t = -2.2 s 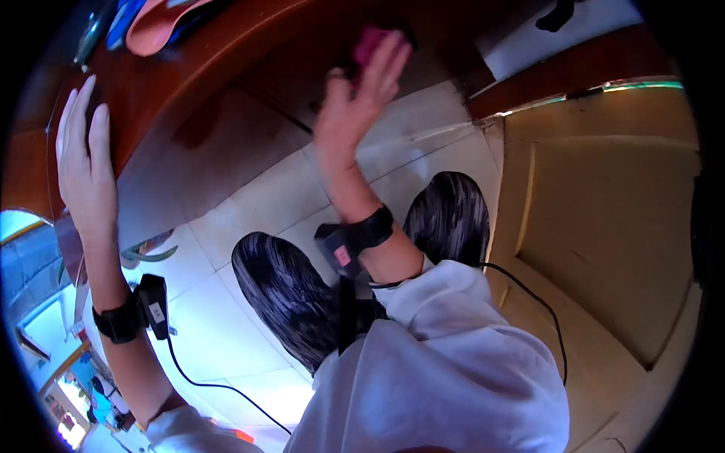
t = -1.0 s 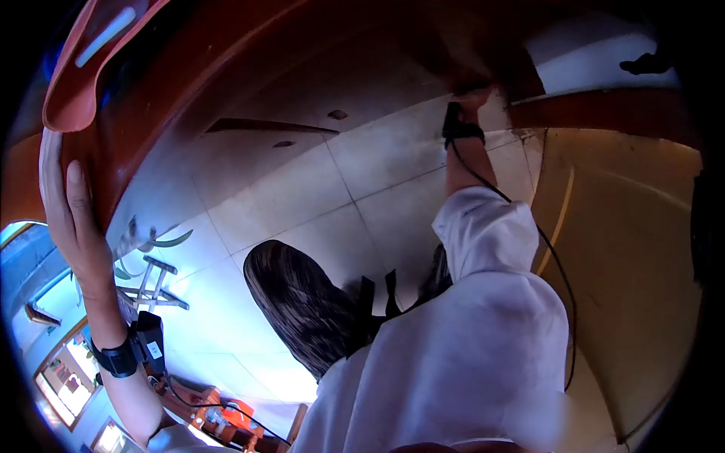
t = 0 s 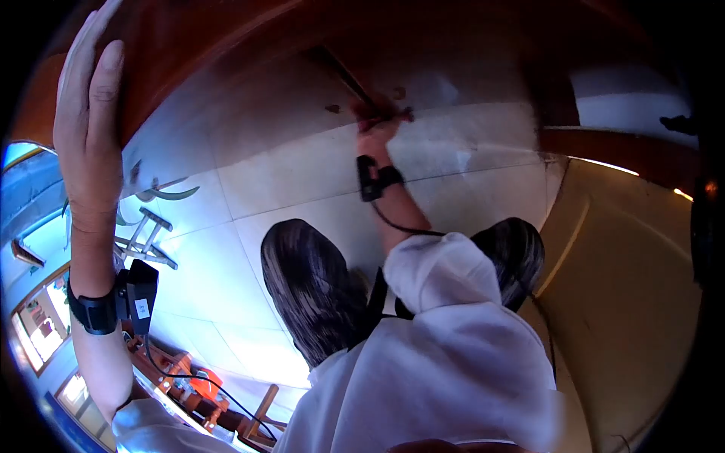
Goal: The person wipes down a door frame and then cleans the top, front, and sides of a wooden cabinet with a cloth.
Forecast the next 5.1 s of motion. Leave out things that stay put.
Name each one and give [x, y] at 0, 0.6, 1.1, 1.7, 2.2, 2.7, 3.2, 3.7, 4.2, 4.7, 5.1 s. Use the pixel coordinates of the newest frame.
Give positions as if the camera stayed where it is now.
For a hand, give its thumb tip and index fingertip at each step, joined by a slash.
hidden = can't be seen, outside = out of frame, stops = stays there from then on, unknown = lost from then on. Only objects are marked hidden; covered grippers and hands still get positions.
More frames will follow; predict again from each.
pink and black cleaning cloth: [381, 112] [312, 178] [268, 203] [169, 273] [242, 227] [243, 162] [273, 154] [383, 121] [285, 191] [218, 241] [227, 289]
right hand: [410, 115]/[390, 97] [326, 157]/[312, 155] [270, 197]/[269, 149] [178, 289]/[182, 250] [62, 203]/[37, 177] [97, 179]/[50, 148] [108, 174]/[65, 105] [121, 127]/[85, 63] [84, 186]/[30, 189] [72, 219]/[21, 190] unknown

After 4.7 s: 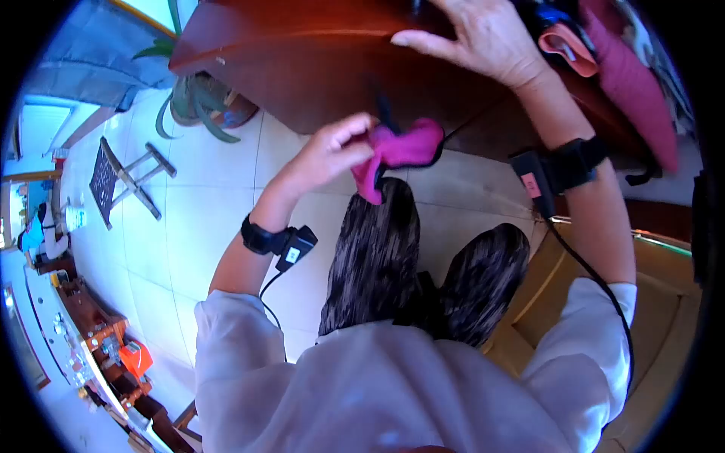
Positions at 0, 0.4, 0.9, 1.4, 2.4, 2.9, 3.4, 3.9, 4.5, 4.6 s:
pink and black cleaning cloth: [399, 149] [469, 161] [455, 203] [397, 146] [483, 164] [362, 148] [431, 180] [471, 189] [528, 212] [528, 228]
left hand: [371, 148]/[385, 136] [436, 150]/[456, 150] [489, 83]/[540, 38] [462, 82]/[507, 24] [446, 64]/[493, 21] [431, 51]/[492, 5] [471, 72]/[513, 14] [442, 50]/[506, 26] [445, 39]/[515, 17] [450, 41]/[520, 19]
right hand: [406, 34]/outside [493, 59]/[495, 14] [458, 195]/[455, 189] [408, 142]/[403, 137] [483, 155]/[483, 148] [372, 137]/[367, 136] [434, 171]/[437, 171] [469, 189]/[471, 179] [550, 196]/[532, 183] [549, 210]/[532, 197]

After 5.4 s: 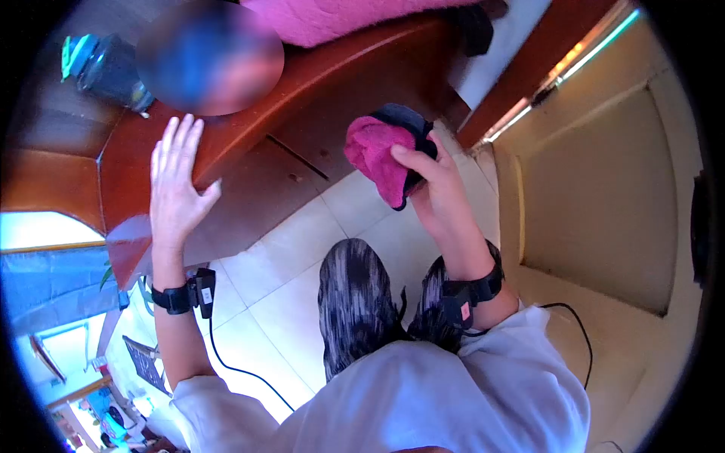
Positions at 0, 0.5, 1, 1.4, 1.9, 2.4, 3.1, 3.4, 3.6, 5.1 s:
pink and black cleaning cloth: [387, 151] [434, 129] [460, 150] [428, 125] [433, 70] [424, 75] [408, 108] [429, 74] [436, 113] [310, 142]
right hand: [401, 146]/[403, 122] [467, 110]/[445, 102] [483, 141]/[461, 127] [445, 118]/[431, 111] [436, 70]/[457, 64] [426, 71]/[446, 66] [408, 106]/[422, 103] [425, 74]/[445, 63] [438, 105]/[444, 105] [301, 159]/[290, 153]

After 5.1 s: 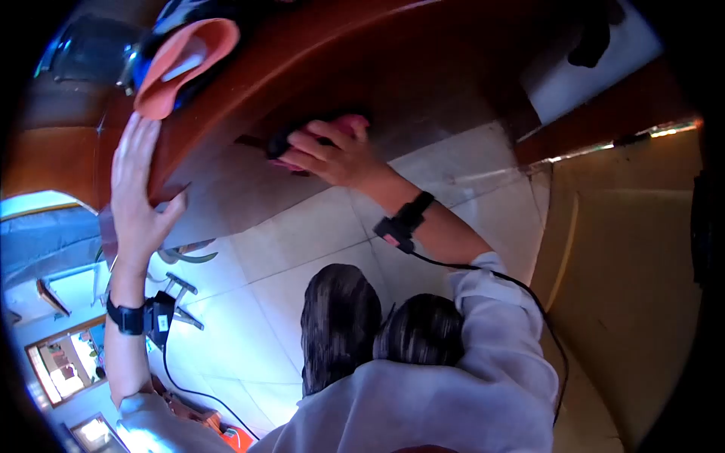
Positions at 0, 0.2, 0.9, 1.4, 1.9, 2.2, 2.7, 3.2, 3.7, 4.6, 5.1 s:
pink and black cleaning cloth: [317, 138] [319, 127] [283, 133] [366, 161] [378, 114] [395, 156] [446, 112] [389, 146] [276, 163] [198, 208] [178, 222]
left hand: [171, 189]/[160, 121] [170, 189]/[157, 121] [170, 191]/[157, 123] [167, 187]/[154, 125] [167, 186]/[158, 126] [164, 184]/[156, 127] [163, 185]/[153, 131] [167, 187]/[156, 123] [166, 190]/[132, 136] [145, 212]/[115, 161] [141, 222]/[112, 170]
right hand: [305, 157]/[282, 154] [296, 158]/[269, 148] [276, 158]/[239, 157] [372, 169]/[347, 169] [370, 136]/[347, 131] [408, 162]/[384, 161] [418, 124]/[439, 107] [404, 132]/[393, 130] [280, 184]/[266, 151] [172, 260]/[153, 258] [193, 234]/[166, 236]

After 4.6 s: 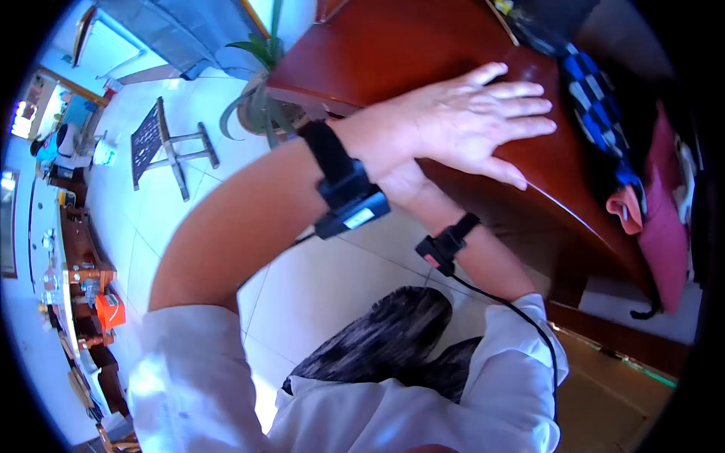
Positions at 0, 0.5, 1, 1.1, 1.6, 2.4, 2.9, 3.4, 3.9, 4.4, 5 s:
pink and black cleaning cloth: [498, 205] [443, 170] [409, 163] [402, 162] [442, 178] [430, 164] [400, 199] [421, 200] [497, 215] [465, 230] [446, 224]
left hand: [516, 179]/[550, 124] [519, 186]/[546, 125] [518, 174]/[546, 118] [516, 177]/[546, 117] [513, 177]/[542, 115] [513, 177]/[538, 112] [517, 156]/[545, 102] [512, 171]/[535, 116] unknown
right hand: [354, 167]/[334, 140] [427, 187]/[410, 159] [354, 161]/[333, 134] [427, 180]/[404, 158] [425, 198]/[408, 176] [414, 185]/[397, 164] [402, 209]/[393, 196] [429, 213]/[418, 199] [497, 233]/[485, 220] [476, 242]/[466, 232] [455, 234]/[447, 225]

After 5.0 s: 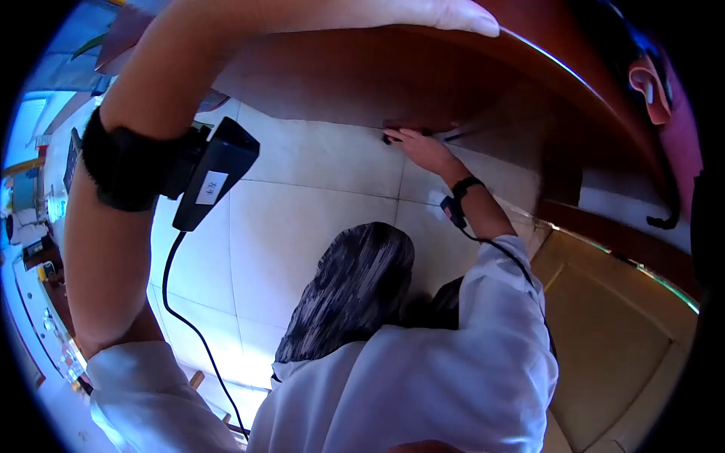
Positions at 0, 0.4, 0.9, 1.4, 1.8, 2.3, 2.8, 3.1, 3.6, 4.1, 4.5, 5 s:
pink and black cleaning cloth: [398, 136] [446, 110] [286, 112] [278, 106] [426, 140] [490, 93] [527, 126] [475, 151] [552, 216] [513, 187] [461, 140] [494, 155]
left hand: [461, 17]/outside [470, 26]/outside [478, 23]/outside [470, 20]/outside [451, 8]/outside [443, 18]/outside unknown
right hand: [412, 146]/[399, 137] [446, 127]/[424, 114] [292, 126]/[277, 114] [290, 119]/[276, 108] [442, 152]/[425, 144] [486, 116]/[464, 105] [532, 152]/[514, 135] [487, 164]/[472, 151] [568, 214]/[551, 201] [532, 185]/[520, 173] [472, 138]/[472, 131] [484, 142]/[482, 139]

